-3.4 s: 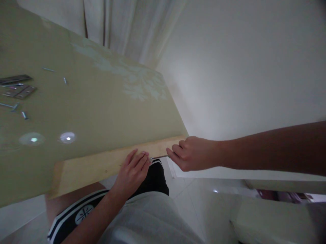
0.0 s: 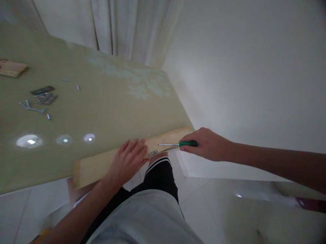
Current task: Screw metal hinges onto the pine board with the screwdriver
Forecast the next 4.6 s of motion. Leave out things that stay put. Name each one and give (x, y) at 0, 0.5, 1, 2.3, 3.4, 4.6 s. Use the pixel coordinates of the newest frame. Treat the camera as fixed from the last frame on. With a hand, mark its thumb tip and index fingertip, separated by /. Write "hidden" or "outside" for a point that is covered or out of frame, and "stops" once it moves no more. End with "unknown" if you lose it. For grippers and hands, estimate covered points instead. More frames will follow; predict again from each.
green-handled screwdriver: (181, 144) (176, 151) (175, 148) (170, 146) (166, 148) (171, 149)
long pine board with hinge: (134, 153) (134, 152) (133, 151) (127, 154) stops
right hand: (182, 147)/(183, 149) (177, 154)/(181, 155) (176, 152)/(178, 149) (171, 151)/(176, 147) (168, 148)/(170, 145) (171, 156)/(176, 150)

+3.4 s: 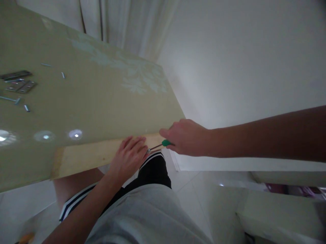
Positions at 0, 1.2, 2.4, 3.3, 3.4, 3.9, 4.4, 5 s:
long pine board with hinge: (118, 150) (121, 150) (126, 149) (121, 150) stops
right hand: (168, 143)/(170, 141) (170, 151)/(175, 146) (173, 149)/(171, 147) (167, 146)/(175, 147) (168, 146)/(174, 145) (169, 143)/(170, 142) (171, 146)/(172, 147) (171, 146)/(171, 146)

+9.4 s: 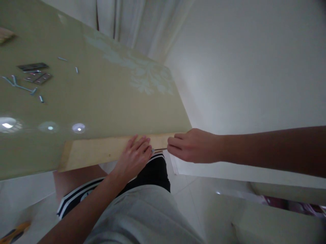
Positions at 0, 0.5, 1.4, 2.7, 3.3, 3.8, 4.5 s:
green-handled screwdriver: (168, 148) (172, 143) (174, 148) (173, 147) (170, 145) stops
right hand: (176, 150)/(175, 151) (171, 147)/(178, 145) (174, 149)/(183, 154) (175, 147)/(178, 147) (175, 145)/(178, 148) (175, 150)/(177, 153) (177, 148)/(177, 150)

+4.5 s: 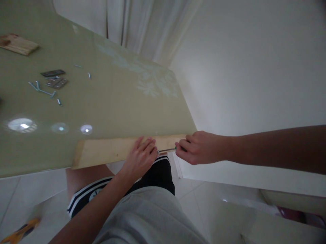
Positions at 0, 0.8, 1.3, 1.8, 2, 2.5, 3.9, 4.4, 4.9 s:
green-handled screwdriver: (176, 148) (180, 146) (178, 142) (196, 155) (194, 150) (198, 141) (193, 149) (191, 148) (195, 150)
long pine board with hinge: (135, 148) (135, 148) (139, 148) (150, 147) (150, 147) (147, 144) (152, 146) (151, 147) (149, 146)
left hand: (156, 153)/(156, 151) (157, 153)/(157, 151) (157, 153)/(157, 151) (156, 153)/(156, 150) (151, 155)/(156, 147) (134, 153)/(140, 144) (131, 156)/(148, 146) (134, 155)/(148, 145) (129, 155)/(147, 146)
right hand: (183, 149)/(182, 152) (181, 147)/(187, 147) (180, 137)/(174, 133) (195, 139)/(180, 148) (201, 124)/(185, 135) (202, 122)/(204, 110) (193, 151)/(185, 140) (189, 148)/(185, 142) (187, 153)/(196, 144)

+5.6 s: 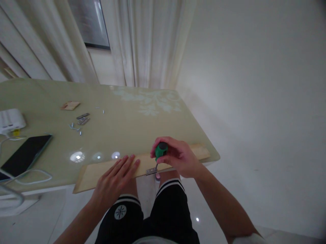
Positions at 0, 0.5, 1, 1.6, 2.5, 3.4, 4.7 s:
left hand: (124, 173)/(139, 161) (128, 173)/(138, 161) (128, 173)/(138, 161) (129, 173)/(138, 162) (129, 173)/(139, 161) (131, 173)/(139, 161) (132, 174)/(139, 161)
right hand: (154, 161)/(152, 147) (158, 158)/(152, 146) (154, 154)/(152, 148) (159, 153)/(145, 155) (163, 155)/(148, 158) (158, 151)/(140, 148) (158, 153)/(156, 151)

